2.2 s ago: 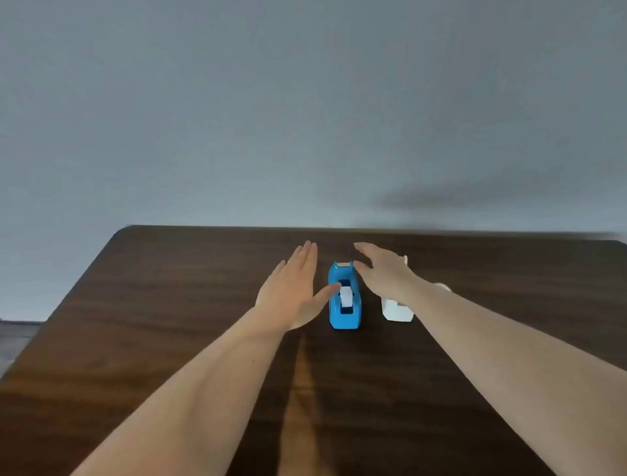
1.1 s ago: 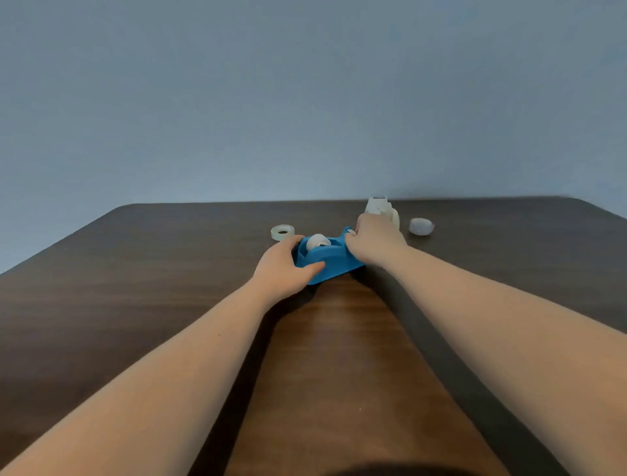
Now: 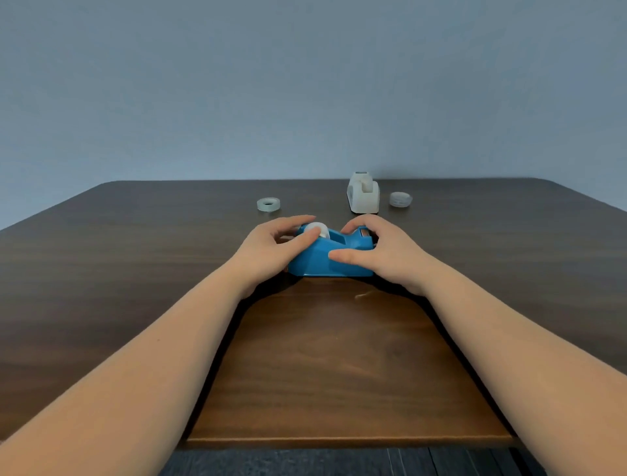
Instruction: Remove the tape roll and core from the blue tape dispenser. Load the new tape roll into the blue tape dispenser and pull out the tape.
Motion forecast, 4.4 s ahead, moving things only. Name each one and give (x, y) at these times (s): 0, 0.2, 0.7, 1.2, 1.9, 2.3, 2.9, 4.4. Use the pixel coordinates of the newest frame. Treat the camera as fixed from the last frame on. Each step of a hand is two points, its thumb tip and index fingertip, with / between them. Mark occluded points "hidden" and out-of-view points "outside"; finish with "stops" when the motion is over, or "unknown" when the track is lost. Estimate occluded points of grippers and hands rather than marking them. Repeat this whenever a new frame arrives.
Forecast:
wide empty white tape roll: (316, 231) (316, 230) (316, 212) (328, 204) (287, 205) (279, 254) (272, 250) (272, 250)
square white core of blue dispenser: hidden hidden (318, 214) (331, 206) (350, 196) (351, 193) (318, 167) (325, 171)
yellowish clear tape roll: (268, 204) (268, 204) (268, 204) (268, 204) (268, 204) (268, 204) (273, 203) (313, 175)
left hand: (316, 226)/(318, 213) (321, 226)/(324, 220) (320, 202)/(319, 201) (320, 197)/(320, 196) (297, 198)/(288, 201) (288, 258)/(278, 257) (281, 204)/(271, 198) (314, 164)/(312, 171)
right hand: (331, 250)/(340, 230) (328, 249)/(337, 229) (327, 216)/(342, 195) (325, 210)/(327, 182) (350, 190)/(359, 183) (352, 197)/(356, 182) (318, 162)/(320, 154) (326, 174)/(326, 159)

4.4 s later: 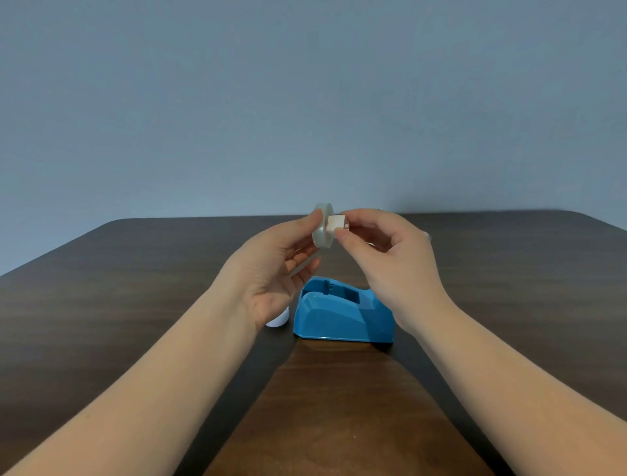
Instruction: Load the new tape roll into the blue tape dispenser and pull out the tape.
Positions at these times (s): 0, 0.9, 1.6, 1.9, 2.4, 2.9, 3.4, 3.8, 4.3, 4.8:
square white core of blue dispenser: (336, 224) (331, 230) (323, 238) (326, 245) (325, 254) (334, 266) (329, 282) (327, 287) stops
yellowish clear tape roll: (322, 226) (324, 239) (317, 242) (327, 241) (325, 249) (333, 262) (330, 274) (326, 277) (327, 281) (330, 285)
left hand: (323, 217)/(321, 221) (315, 233)/(322, 235) (309, 238)/(316, 240) (311, 232)/(301, 218) (318, 251)/(324, 239) (324, 262)/(334, 256) (323, 278)/(328, 260) (323, 280)/(327, 267) (320, 284)/(322, 279) (319, 283)/(324, 276)
right hand: (337, 227)/(337, 211) (337, 232)/(335, 213) (320, 263)/(318, 220) (325, 246)/(318, 223) (320, 254)/(314, 233) (331, 270)/(321, 252) (323, 285)/(319, 273) (325, 282)/(322, 271) (324, 289)/(319, 280) (337, 271)/(344, 292)

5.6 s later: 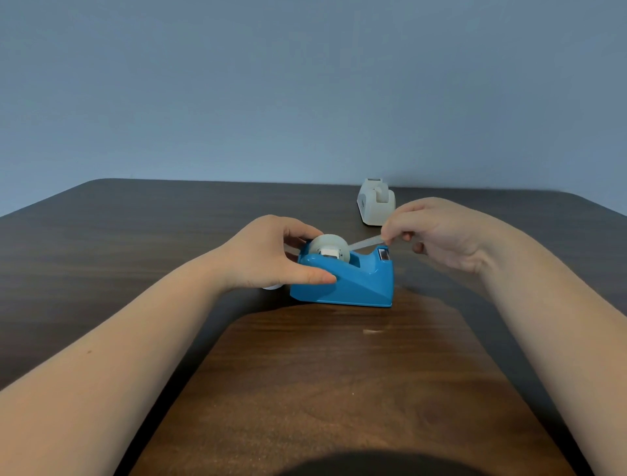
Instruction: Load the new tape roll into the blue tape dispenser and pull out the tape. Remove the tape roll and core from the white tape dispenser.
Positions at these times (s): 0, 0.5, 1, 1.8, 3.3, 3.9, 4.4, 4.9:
blue tape dispenser: (343, 279) (338, 275) (338, 276) (335, 267) (306, 218) (294, 202) (306, 193) (306, 193)
wide empty white tape roll: (272, 286) (272, 286) (272, 286) (272, 286) (268, 215) (265, 207) stops
square white core of blue dispenser: (329, 253) (329, 253) (329, 253) (332, 246) (310, 210) (298, 195) stops
yellowish clear tape roll: (329, 248) (324, 246) (324, 246) (328, 244) (310, 207) (298, 193) stops
left hand: (335, 274)/(340, 242) (329, 271)/(331, 241) (330, 271)/(330, 240) (291, 252)/(282, 238) (275, 213)/(267, 218) (272, 206)/(258, 198) (263, 176)/(253, 167) (394, 194)/(368, 177)
right hand: (381, 238)/(394, 235) (407, 249)/(409, 250) (383, 271)/(388, 277) (362, 255)/(368, 241) (302, 235)/(329, 214) (292, 217)/(316, 200) (342, 173)/(350, 176) (392, 144)/(391, 174)

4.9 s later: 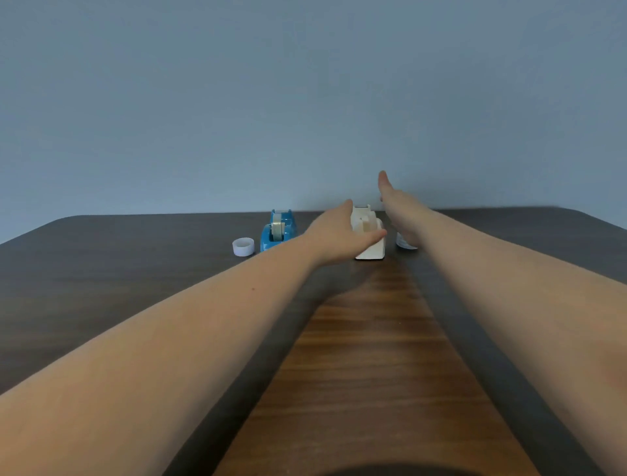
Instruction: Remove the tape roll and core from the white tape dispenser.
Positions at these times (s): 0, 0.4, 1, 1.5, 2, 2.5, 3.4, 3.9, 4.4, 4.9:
white tape dispenser: (368, 234) (366, 236) (355, 280) (343, 318) (340, 329) stops
narrow empty white tape ring: (367, 229) (366, 231) (341, 257) (318, 288) (320, 295) (323, 280) (342, 293) (425, 296) (421, 354) (421, 354)
square cream core of white dispenser: hidden hidden hidden (326, 289) (325, 283) (323, 276) (340, 287) (320, 261) (332, 277) (333, 278)
left hand: (381, 227)/(353, 208) (394, 237)/(365, 244) (367, 281)/(341, 261) (349, 326)/(346, 290) (328, 288)/(334, 279) (318, 256)/(326, 255) (331, 265)/(344, 262) (326, 263)/(319, 239) (343, 277)/(335, 253) (344, 278)/(337, 254)
right hand: (377, 171)/(379, 200) (373, 174)/(362, 211) (368, 232)/(381, 259) (349, 311)/(352, 278) (350, 319)/(353, 295) (348, 286)/(350, 255) (340, 285)/(331, 265) (421, 287)/(422, 298) (428, 272)/(406, 269) (388, 250)/(414, 217)

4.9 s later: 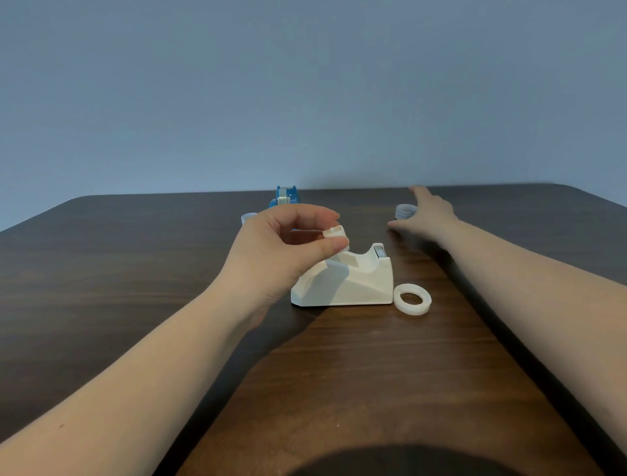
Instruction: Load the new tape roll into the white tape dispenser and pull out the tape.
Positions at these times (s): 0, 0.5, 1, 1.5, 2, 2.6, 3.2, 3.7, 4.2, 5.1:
square cream core of white dispenser: (336, 238) (336, 239) (330, 235) (331, 216) (323, 210) (338, 228) (348, 229) (343, 251) (340, 248) (331, 248)
wide clear grayish tape roll: (406, 212) (394, 213) (376, 202) (356, 209) (360, 223) (362, 219) (361, 227) (349, 249) (342, 246) (330, 246)
left hand: (346, 237)/(339, 217) (347, 240)/(340, 222) (339, 237)/(333, 218) (343, 224)/(331, 200) (331, 212)/(332, 197) (350, 231)/(354, 212) (352, 237)/(352, 223) (351, 253)/(350, 226) (345, 249)/(342, 225) (338, 247)/(336, 222)
right hand: (386, 223)/(412, 192) (382, 221)/(403, 191) (367, 201)/(375, 184) (363, 188)/(345, 197) (362, 203)/(345, 212) (363, 201)/(344, 206) (361, 209)/(339, 221) (350, 228)/(327, 241) (360, 226)/(353, 232) (354, 243)/(353, 231)

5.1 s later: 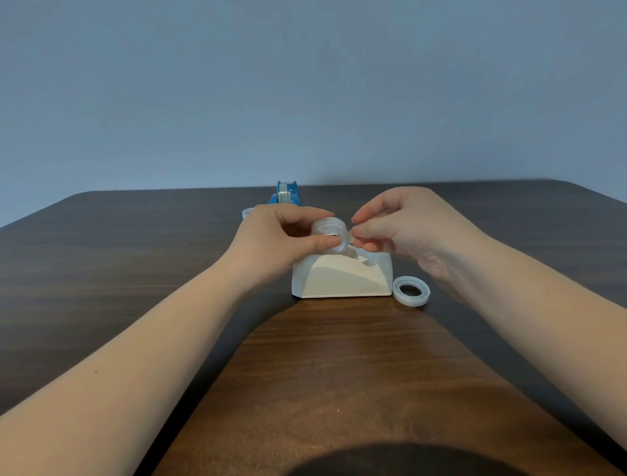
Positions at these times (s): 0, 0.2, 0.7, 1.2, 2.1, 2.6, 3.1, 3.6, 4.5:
white tape dispenser: (343, 274) (343, 274) (343, 274) (343, 274) (343, 273) (345, 273) (344, 273) (342, 269) (353, 249)
narrow empty white tape ring: (411, 292) (411, 292) (411, 292) (411, 292) (411, 292) (411, 292) (411, 292) (411, 292) (402, 274)
square cream core of white dispenser: (331, 239) (326, 239) (327, 243) (327, 249) (330, 251) (330, 251) (330, 251) (332, 249) (351, 240)
wide clear grayish tape roll: (330, 236) (325, 236) (326, 238) (326, 244) (328, 246) (329, 245) (328, 245) (328, 245) (352, 235)
left hand: (338, 238)/(336, 214) (334, 235)/(334, 216) (332, 239)/(336, 211) (327, 245)/(329, 231) (327, 262)/(329, 235) (325, 263)/(328, 235) (326, 263)/(327, 235) (337, 261)/(316, 245) (362, 268)/(337, 238)
right hand: (354, 235)/(353, 224) (348, 237)/(346, 224) (347, 240)/(343, 228) (346, 243)/(343, 230) (387, 238)/(386, 219) (413, 247)/(409, 232) (398, 255)/(391, 246) (392, 258)/(382, 246) (388, 287)/(381, 260)

